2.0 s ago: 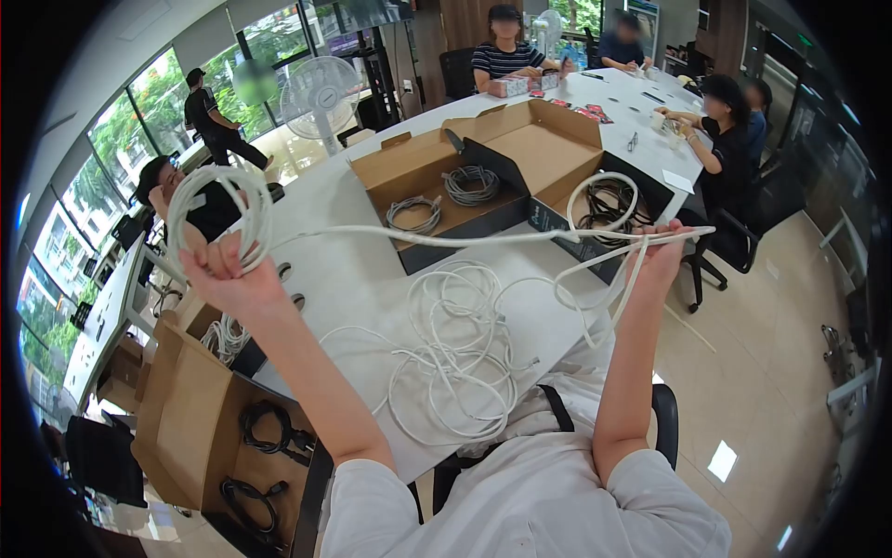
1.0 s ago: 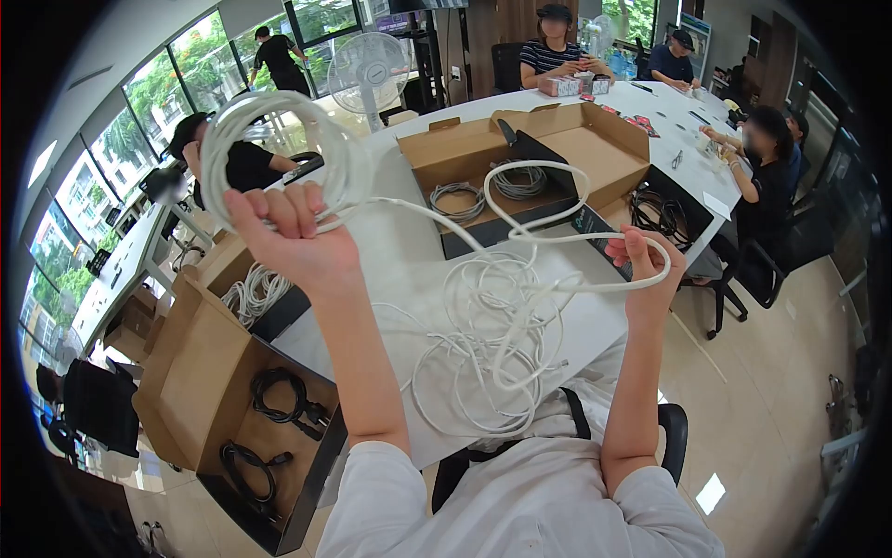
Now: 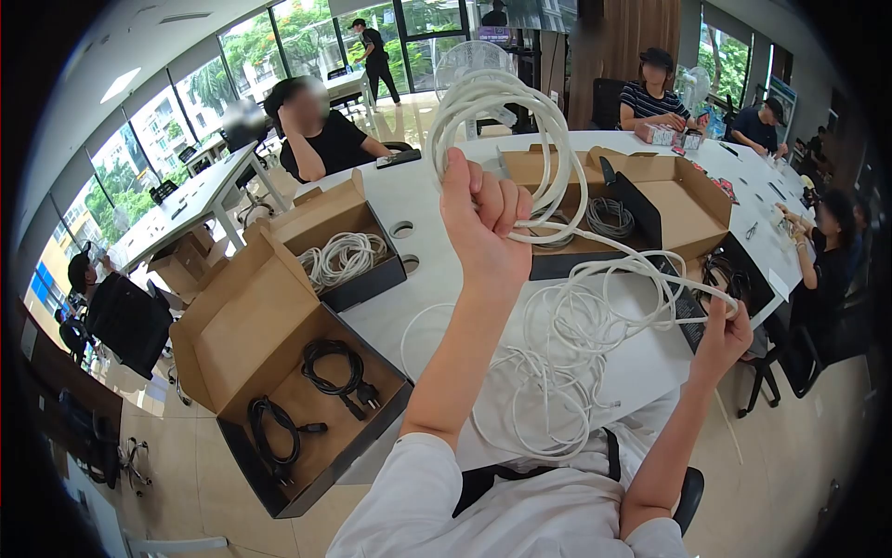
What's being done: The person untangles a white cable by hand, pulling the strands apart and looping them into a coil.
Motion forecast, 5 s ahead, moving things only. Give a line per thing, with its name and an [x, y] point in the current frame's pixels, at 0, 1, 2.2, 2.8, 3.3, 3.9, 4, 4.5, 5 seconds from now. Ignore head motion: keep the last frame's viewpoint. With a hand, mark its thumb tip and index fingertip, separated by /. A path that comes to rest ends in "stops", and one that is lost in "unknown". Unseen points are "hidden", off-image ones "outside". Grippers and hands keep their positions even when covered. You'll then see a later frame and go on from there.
long white cable: [509, 156] [496, 157] [402, 163] [394, 152] [433, 149] [465, 149] [480, 151] [639, 250] [667, 296]
left hand: [444, 154]/[473, 192] [431, 152]/[459, 190] [311, 179]/[335, 207] [329, 164]/[358, 191] [362, 157]/[392, 189] [395, 149]/[423, 182] [405, 143]/[434, 181] [579, 186]/[559, 230] [656, 284]/[647, 288]
right hand: [719, 291]/[714, 317] [742, 290]/[724, 296] [777, 304]/[774, 284] [702, 292]/[689, 255] [607, 321]/[609, 282] [621, 275]/[627, 285] [645, 259]/[648, 269] [721, 232]/[716, 202] [715, 280]/[691, 217]

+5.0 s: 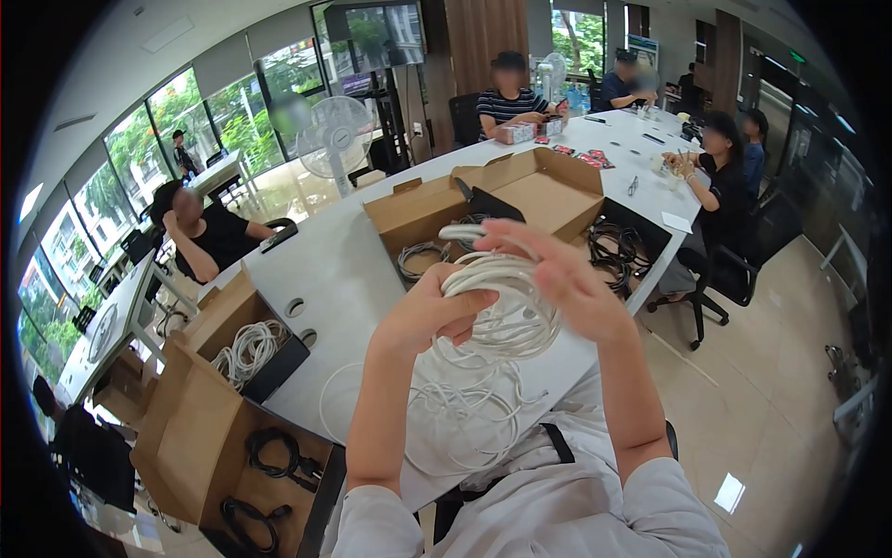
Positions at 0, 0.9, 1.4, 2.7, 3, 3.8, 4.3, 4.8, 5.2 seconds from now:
long white cable: [499, 300] [503, 302] [529, 298] [572, 311] [569, 313] [496, 254] [389, 238] [379, 241] [297, 249]
left hand: [489, 292]/[484, 298] [490, 299]/[486, 281] [513, 281]/[502, 252] [544, 311]/[541, 280] [562, 327]/[563, 311] [469, 267]/[474, 260] [391, 239]/[388, 249] [388, 244]/[390, 241] [288, 258]/[299, 249]
right hand: [533, 270]/[499, 219] [519, 295]/[512, 264] [549, 295]/[544, 265] [596, 296]/[593, 268] [591, 296]/[584, 270] [572, 292]/[589, 234] [492, 303]/[505, 278] [455, 313]/[456, 289] [507, 253]/[515, 259]

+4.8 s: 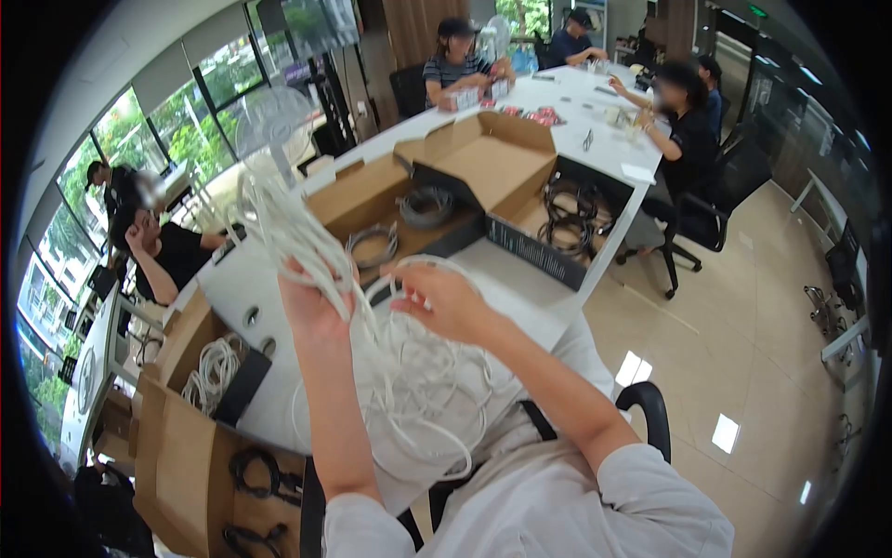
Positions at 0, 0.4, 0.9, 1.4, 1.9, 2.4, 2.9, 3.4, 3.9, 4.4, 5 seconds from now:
long white cable: [300, 244] [219, 269] [144, 359] [177, 311] [153, 328] [156, 319] [158, 315] [303, 242] [252, 242] [268, 238] [380, 256]
left hand: [305, 247]/[308, 243] [213, 280]/[221, 269] [139, 351]/[146, 347] [184, 307]/[184, 298] [161, 319]/[166, 323] [163, 317]/[171, 317] [167, 313]/[168, 328] [275, 258]/[276, 259] [253, 257]/[242, 258] [274, 250]/[263, 254] [364, 277]/[380, 273]
right hand: [397, 307]/[395, 280] [447, 231]/[458, 236] [515, 215]/[526, 225] [355, 389]/[333, 334] [410, 400]/[410, 389] [490, 261]/[477, 253] [511, 253]/[504, 268] [506, 162]/[463, 160] [442, 243]/[454, 191] [353, 333]/[370, 261] [422, 240]/[397, 181]

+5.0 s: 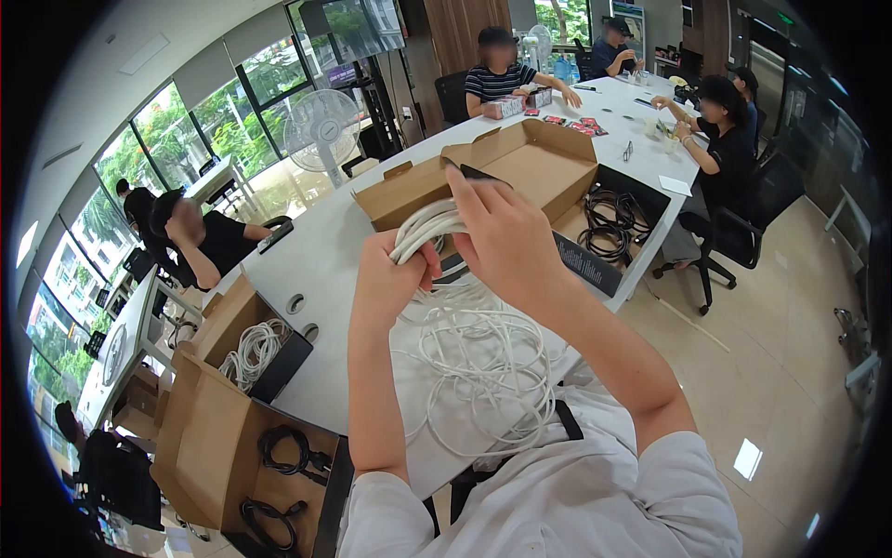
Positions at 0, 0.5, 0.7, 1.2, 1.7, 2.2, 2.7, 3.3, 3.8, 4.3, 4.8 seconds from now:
long white cable: [435, 244] [457, 260] [461, 248] [469, 228] [461, 237] [451, 253] [471, 250] [461, 227] [436, 192] [382, 173] [328, 176]
left hand: [418, 262]/[434, 260] [412, 284]/[464, 228] [408, 271]/[454, 208] [434, 260]/[454, 218] [432, 233]/[463, 230] [420, 254]/[448, 270] [429, 235]/[471, 217] [423, 234]/[444, 256] [394, 192]/[422, 225] [330, 182]/[357, 206] [279, 199]/[303, 224]
right hand: [473, 232]/[454, 178] [470, 221]/[464, 214] [487, 205]/[478, 190] [492, 189]/[484, 179] [469, 208]/[469, 210] [454, 225]/[441, 178] [470, 203]/[461, 190] [462, 204]/[452, 180] [430, 185]/[410, 173] [424, 163]/[418, 117] [446, 242]/[421, 216]

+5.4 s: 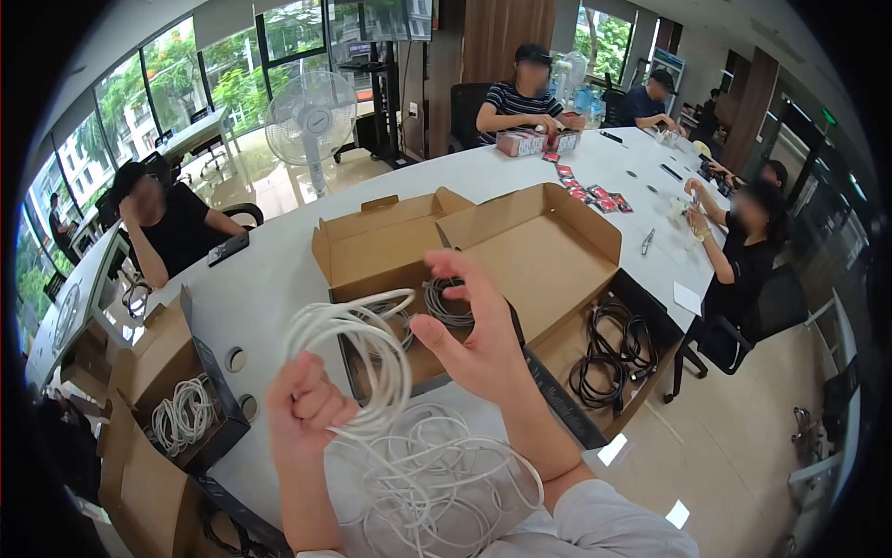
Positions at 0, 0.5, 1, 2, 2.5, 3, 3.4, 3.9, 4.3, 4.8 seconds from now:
long white cable: [351, 363] [344, 369] [311, 352] [338, 373] [343, 363] [366, 348] [375, 369] [357, 378] [374, 382] [373, 374]
left hand: [297, 352]/[291, 393] [282, 377]/[276, 420] [259, 367]/[271, 412] [328, 410]/[353, 398] [328, 385]/[352, 358] [348, 358]/[319, 308] [359, 374]/[333, 311] [337, 344]/[338, 334] [358, 348]/[358, 331] [341, 365]/[343, 354]
right hand: [416, 328]/[434, 274] [395, 327]/[386, 316] [392, 323]/[383, 279] [364, 359]/[344, 309] [361, 351]/[358, 335] [375, 328]/[366, 319] [390, 370]/[386, 356] [375, 381]/[362, 357] [394, 384]/[382, 360] [395, 373]/[371, 346]

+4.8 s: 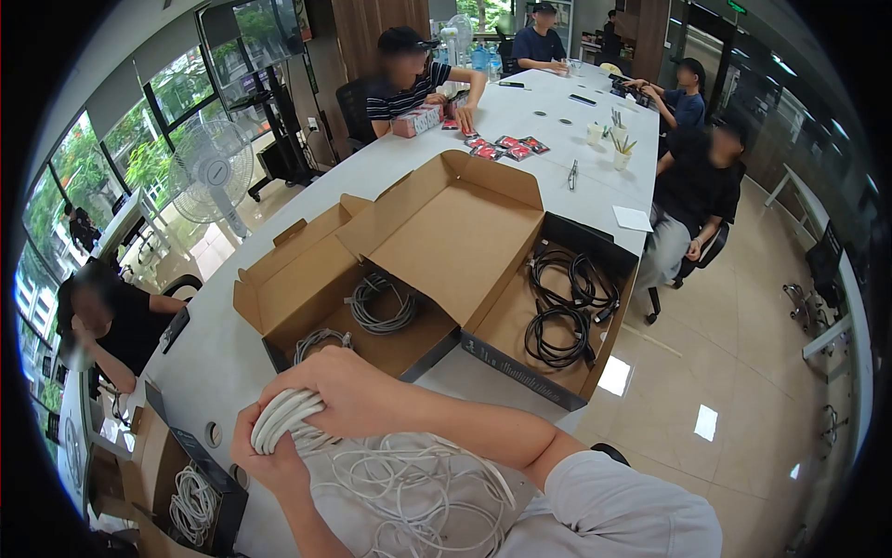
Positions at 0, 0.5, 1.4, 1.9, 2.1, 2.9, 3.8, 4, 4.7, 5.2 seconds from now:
long white cable: [295, 421] [294, 399] [283, 414] [288, 421] [279, 423] [241, 398] [148, 434] [161, 427] [308, 402] [306, 387]
left hand: [271, 419]/[269, 408] [290, 404]/[246, 377] [267, 478]/[261, 438] [235, 457]/[265, 472] [222, 436]/[252, 453] [194, 424]/[213, 442] [134, 474]/[163, 486] [143, 462]/[174, 475] [327, 452]/[309, 456] [319, 435]/[311, 434]
right hand: [307, 417]/[273, 399] [302, 381]/[277, 368] [299, 403]/[276, 396] [298, 403]/[285, 397] [297, 403]/[279, 392] [296, 388]/[281, 287] [291, 456]/[314, 456] [278, 371]/[307, 410] [312, 308]/[300, 358] [308, 301]/[295, 346]

